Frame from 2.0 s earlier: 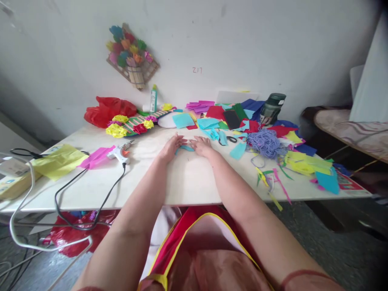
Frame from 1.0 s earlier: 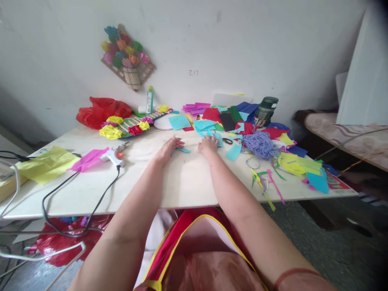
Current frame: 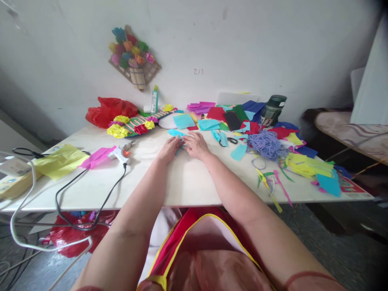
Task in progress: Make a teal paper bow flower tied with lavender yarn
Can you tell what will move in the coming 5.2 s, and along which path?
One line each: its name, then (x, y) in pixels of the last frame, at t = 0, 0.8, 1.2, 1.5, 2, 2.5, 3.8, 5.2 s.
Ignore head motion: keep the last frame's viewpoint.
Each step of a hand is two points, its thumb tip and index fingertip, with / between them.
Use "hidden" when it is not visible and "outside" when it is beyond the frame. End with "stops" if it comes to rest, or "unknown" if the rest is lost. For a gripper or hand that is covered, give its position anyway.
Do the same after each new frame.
second folded teal paper strip: (177, 133) (182, 138) (184, 138) (184, 138) (183, 137) (182, 137) hidden hidden
third folded teal paper strip: (216, 136) (216, 136) (216, 136) (216, 136) (217, 134) (217, 134) (179, 135) hidden
left hand: (180, 136)/(182, 138) (184, 140)/(185, 142) (186, 142)/(187, 144) (185, 142)/(186, 145) (185, 141)/(187, 144) (184, 141)/(186, 143) (183, 140)/(184, 142) (186, 142)/(187, 144)
right hand: (184, 147)/(180, 141) (185, 140)/(186, 138) (188, 139)/(187, 141) (194, 135)/(192, 137) (209, 142)/(208, 142) (210, 141)/(208, 141) (186, 140)/(181, 137) (186, 140)/(186, 142)

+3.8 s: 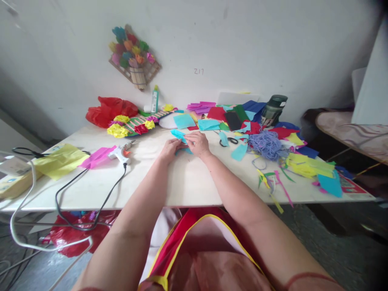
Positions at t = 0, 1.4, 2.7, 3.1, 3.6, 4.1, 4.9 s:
right hand: (187, 139)/(182, 137) (187, 140)/(186, 142) (188, 141)/(186, 135) (187, 141)/(184, 136) (184, 144)/(182, 138) (186, 141)/(186, 141) (186, 141)/(189, 146)

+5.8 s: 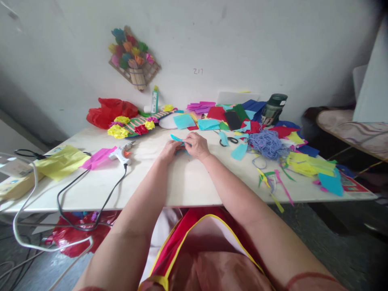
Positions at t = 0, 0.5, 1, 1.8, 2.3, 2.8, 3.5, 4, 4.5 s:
right hand: (186, 143)/(182, 142) (187, 140)/(183, 140) (185, 142)/(184, 143) (190, 145)/(190, 148) (186, 150)/(188, 151) (191, 140)/(193, 142) (183, 141)/(186, 142) stops

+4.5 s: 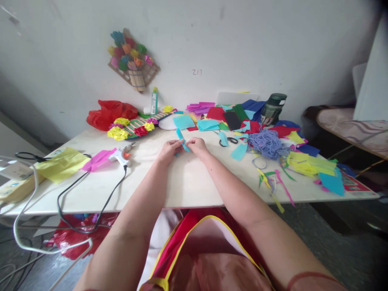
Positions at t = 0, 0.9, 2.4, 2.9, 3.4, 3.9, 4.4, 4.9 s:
folded teal paper strip bundle: (182, 141) (180, 138) (177, 139) (177, 140) (178, 140) (178, 140) (177, 139) (173, 135)
left hand: (183, 141)/(183, 145) (183, 140)/(182, 144) (176, 136)/(175, 140) (175, 136)/(175, 140) (176, 136)/(177, 140) (174, 137)/(176, 139) (172, 137)/(174, 138) (170, 134)/(172, 136)
right hand: (184, 144)/(185, 146) (184, 141)/(179, 137) (186, 148)/(185, 148) (182, 149)/(185, 146) (183, 149)/(184, 149) (182, 149)/(183, 148) (182, 148)/(182, 148) (183, 144)/(184, 139)

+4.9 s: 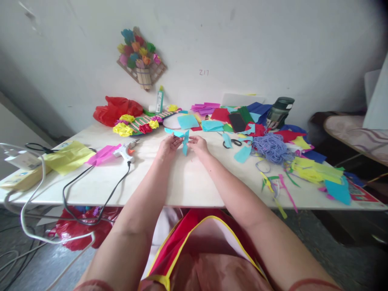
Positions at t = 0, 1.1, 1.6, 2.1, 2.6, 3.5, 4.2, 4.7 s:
folded teal paper strip bundle: (177, 134) (183, 138) (186, 140) (186, 140) (187, 141) (187, 141) (186, 140) (182, 138)
left hand: (174, 133)/(176, 135) (185, 138)/(184, 141) (187, 140)/(186, 143) (188, 142)/(186, 145) (189, 143)/(187, 146) (189, 143)/(188, 146) (187, 139)/(188, 145) (183, 137)/(185, 141)
right hand: (186, 144)/(188, 138) (192, 138)/(192, 140) (191, 136)/(191, 138) (186, 138)/(189, 141) (187, 141)/(189, 141) (187, 141)/(188, 140) (188, 141)/(187, 141) (188, 135)/(184, 138)

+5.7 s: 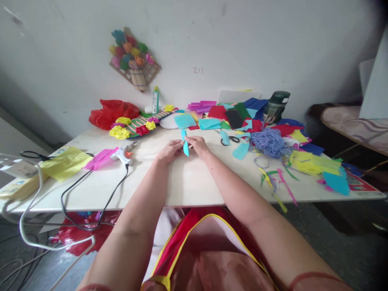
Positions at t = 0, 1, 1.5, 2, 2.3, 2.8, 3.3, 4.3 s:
folded teal paper strip bundle: (185, 143) (188, 140) (190, 143) (194, 141) (199, 138) (211, 131) (216, 137) (202, 125)
lavender yarn bundle: (268, 143) (268, 143) (268, 143) (268, 143) (268, 143) (268, 143) (263, 140) (224, 112)
left hand: (185, 142)/(186, 146) (190, 140)/(187, 142) (191, 143)/(188, 145) (200, 134)/(196, 139) (203, 132)/(198, 138) (211, 131)/(207, 137) (217, 135)/(216, 137) (202, 125)/(204, 125)

